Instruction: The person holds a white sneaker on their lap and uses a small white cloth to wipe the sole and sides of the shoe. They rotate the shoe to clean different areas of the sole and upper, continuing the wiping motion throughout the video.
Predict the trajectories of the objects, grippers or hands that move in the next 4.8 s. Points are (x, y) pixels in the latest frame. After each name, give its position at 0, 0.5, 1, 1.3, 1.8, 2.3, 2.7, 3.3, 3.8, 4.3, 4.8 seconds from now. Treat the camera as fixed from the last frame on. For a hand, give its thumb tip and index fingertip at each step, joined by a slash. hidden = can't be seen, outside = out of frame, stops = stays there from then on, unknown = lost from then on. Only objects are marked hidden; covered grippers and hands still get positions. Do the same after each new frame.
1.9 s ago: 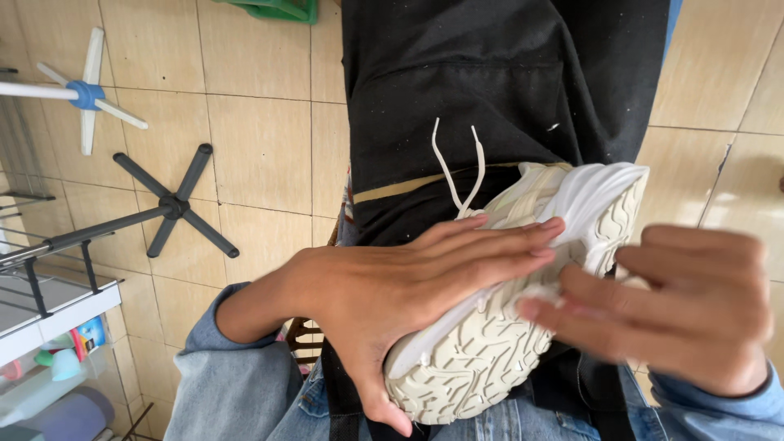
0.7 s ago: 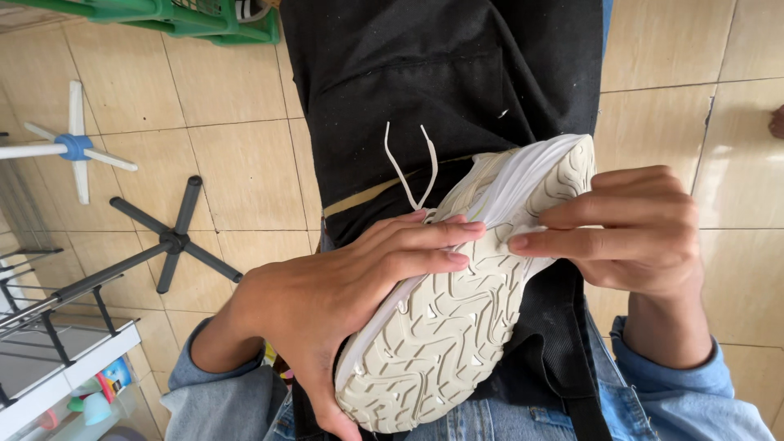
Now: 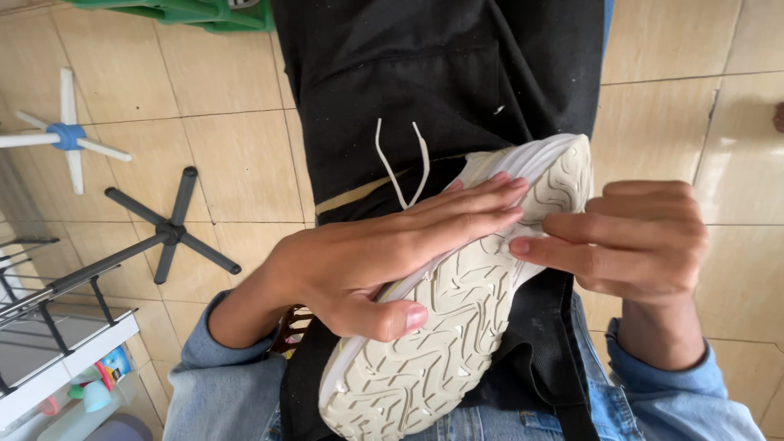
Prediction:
white sneaker: (463, 284) (451, 283) (455, 284) (457, 285) (455, 305) (449, 301) (447, 305) (442, 313) (444, 302) (432, 310) (434, 314)
small white cloth: (522, 233) (505, 243) (512, 233) (523, 232) (426, 387) (447, 330) (409, 375) (462, 322) (457, 309) (402, 400) (417, 400)
thin metal pick: hidden hidden hidden hidden (507, 364) (527, 306) (482, 353) (548, 308) (535, 288) (476, 389) (487, 381)
left hand: (433, 321)/(513, 216) (425, 317)/(511, 216) (429, 314)/(511, 218) (434, 314)/(517, 216) (444, 316)/(520, 264) (438, 310)/(510, 252) (435, 320)/(510, 275) (441, 309)/(508, 281) (427, 315)/(502, 271) (413, 327)/(505, 277) (408, 335)/(510, 285)
right hand: (538, 254)/(520, 252) (512, 265)/(504, 258) (527, 256)/(510, 257) (573, 235)/(537, 255) (443, 373)/(417, 395) (489, 353)/(434, 343) (440, 385)/(406, 382) (512, 337)/(450, 336) (518, 330)/(448, 329) (428, 412)/(401, 403) (445, 412)/(414, 402)

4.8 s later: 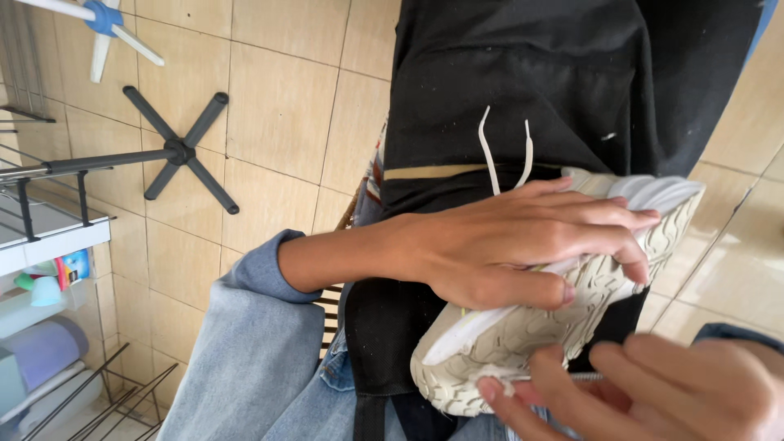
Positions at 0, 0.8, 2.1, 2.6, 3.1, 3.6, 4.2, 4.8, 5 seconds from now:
white sneaker: (566, 296) (564, 284) (588, 277) (590, 278) (590, 276) (548, 302) stops
small white cloth: (497, 376) (607, 279) (638, 265) (641, 258) (639, 263) (689, 221) (706, 181) (674, 189) (657, 220)
thin metal pick: (586, 376) hidden hidden hidden hidden hidden hidden hidden (681, 230)
left hand: (582, 306)/(637, 292) (575, 292)/(646, 256) (606, 284)/(660, 251) (613, 286)/(660, 252) (620, 293)/(676, 254) (722, 269)/(698, 227) (692, 240)/(687, 172) (638, 228)/(669, 194) (649, 255)/(665, 227)
right hand: (521, 396)/(502, 377) (641, 296)/(602, 282) (680, 276)/(642, 277) (653, 277)/(643, 272) (686, 262)/(657, 276) (683, 236)/(698, 213) (692, 191)/(727, 215) (703, 182)/(688, 211) (636, 241)/(684, 218)

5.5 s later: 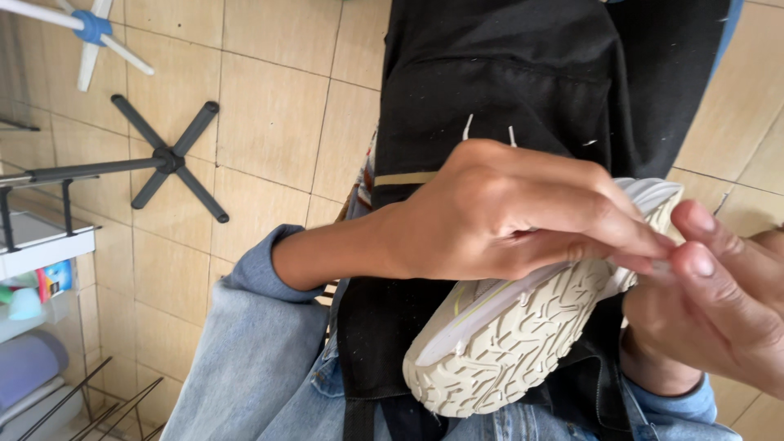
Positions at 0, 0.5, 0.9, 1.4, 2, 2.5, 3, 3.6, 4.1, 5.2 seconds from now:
white sneaker: (539, 306) (539, 306) (548, 303) (543, 298) (546, 286) (565, 267) (572, 269) (576, 280) (573, 279) (564, 280)
small white cloth: (659, 265) (560, 342) (502, 387) (532, 360) (567, 306) (551, 309) (558, 305) (598, 278) (621, 242) (561, 363)
thin metal pick: (636, 298) (619, 356) (606, 400) (651, 361) (668, 304) (635, 306) (653, 298) hidden hidden hidden
left hand: (627, 278)/(665, 258) (613, 349)/(638, 303) (549, 313)/(604, 337) (502, 307)/(588, 322) (519, 297)/(581, 314) (524, 296)/(591, 311) (540, 297)/(602, 302) (554, 299)/(611, 302) (535, 305)/(609, 304) (391, 433)/(544, 352)
right hand: (670, 240)/(712, 258) (653, 356)/(633, 342) (527, 407)/(525, 389) (579, 389)/(549, 364) (630, 348)/(569, 316) (586, 332)/(562, 321) (584, 331)/(572, 319) (652, 313)/(604, 284) (676, 254)/(636, 247) (605, 405)/(582, 365)

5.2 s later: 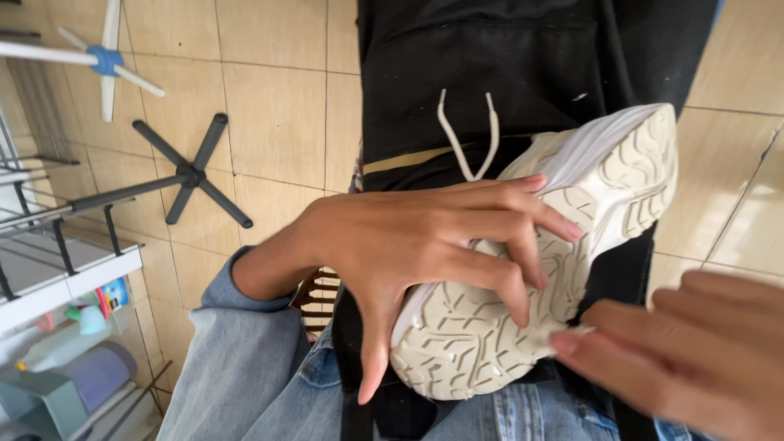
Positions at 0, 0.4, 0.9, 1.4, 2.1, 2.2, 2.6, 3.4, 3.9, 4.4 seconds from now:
white sneaker: (545, 251) (526, 248) (535, 241) (535, 237) (547, 233) (549, 234) (549, 239) (545, 243) (551, 243) (553, 246)
small white cloth: (548, 339) (473, 371) (477, 376) (489, 363) (578, 267) (599, 230) (568, 264) (592, 266) (594, 227) (582, 251)
thin metal pick: hidden (583, 379) (585, 382) (597, 360) hidden hidden hidden hidden hidden hidden
left hand: (361, 422)/(517, 329) (382, 421)/(515, 298) (394, 424)/(519, 301) (391, 412)/(498, 312) (404, 405)/(501, 308) (400, 406)/(501, 311) (400, 411)/(496, 315) (396, 405)/(493, 316) stops
right hand: (600, 379)/(565, 339) (535, 408)/(495, 376) (532, 412)/(501, 378) (554, 389)/(515, 365) (671, 300)/(591, 269) (633, 274)/(622, 263) (613, 273)/(582, 261) (653, 281)/(609, 268) (685, 264)/(598, 261) (645, 241)/(591, 248)

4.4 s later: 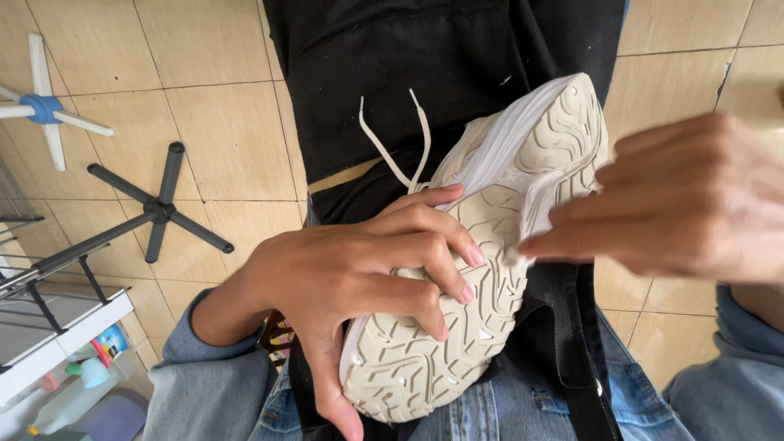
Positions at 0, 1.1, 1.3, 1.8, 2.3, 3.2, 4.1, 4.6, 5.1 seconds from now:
white sneaker: (488, 251) (483, 240) (469, 262) (467, 253) (467, 253) (449, 286) stops
small white cloth: (517, 252) (589, 210) (530, 273) (438, 410) (437, 415) (531, 276) (510, 264) (489, 224) (493, 219)
left hand: outside/(431, 341) outside/(428, 374) outside/(379, 420) outside/(440, 370) outside/(443, 366) (482, 372)/(535, 269) (481, 312)/(496, 293) (470, 304)/(479, 228) (453, 276)/(481, 213)
right hand: (574, 234)/(526, 246) (596, 215)/(607, 216) (542, 277)/(544, 274) (485, 432)/(457, 405) (474, 422)/(455, 401) (567, 274)/(565, 265) (523, 269)/(546, 220) (517, 207)/(530, 226) (530, 185)/(532, 206)

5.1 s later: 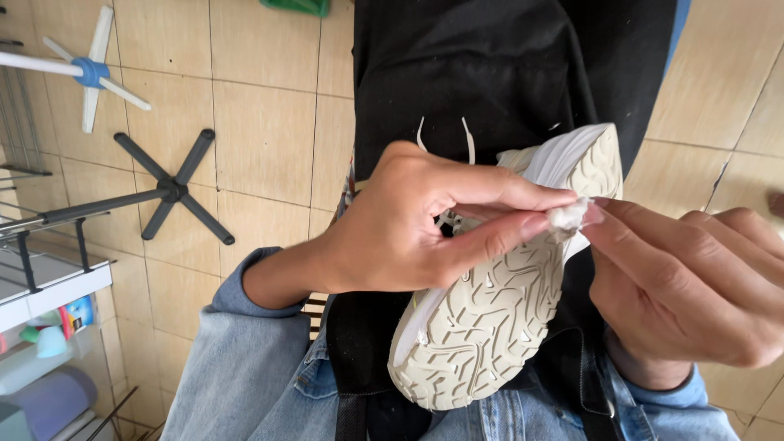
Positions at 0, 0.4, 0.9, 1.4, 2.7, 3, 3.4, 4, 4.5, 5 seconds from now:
white sneaker: (508, 272) (508, 272) (508, 272) (514, 258) (521, 246) (521, 242) (527, 227) (537, 188) (546, 153) (537, 145)
small white cloth: (567, 217) (566, 267) (568, 292) (471, 416) (532, 359) (518, 331) (507, 356) (539, 313) (545, 277) (543, 254)
thin metal pick: hidden hidden hidden (553, 436) (612, 347) (601, 329) (593, 367) (629, 311) (628, 263) (625, 224)
left hand: (547, 243)/(571, 203) (553, 299)/(561, 262) (546, 335)/(563, 235) (489, 326)/(520, 324) (451, 309)/(513, 309) (448, 304)/(511, 304) (460, 260)/(516, 285) (488, 175)/(534, 241) (498, 113)/(543, 197) (478, 120)/(538, 179)
right hand: (590, 201)/(590, 218) (587, 285)/(579, 281) (581, 317)/(579, 310) (489, 427)/(471, 437) (586, 391)/(537, 351) (593, 334)/(530, 337) (555, 366)/(519, 353) (610, 323)/(548, 314) (615, 275)/(556, 278) (599, 267)/(552, 247)

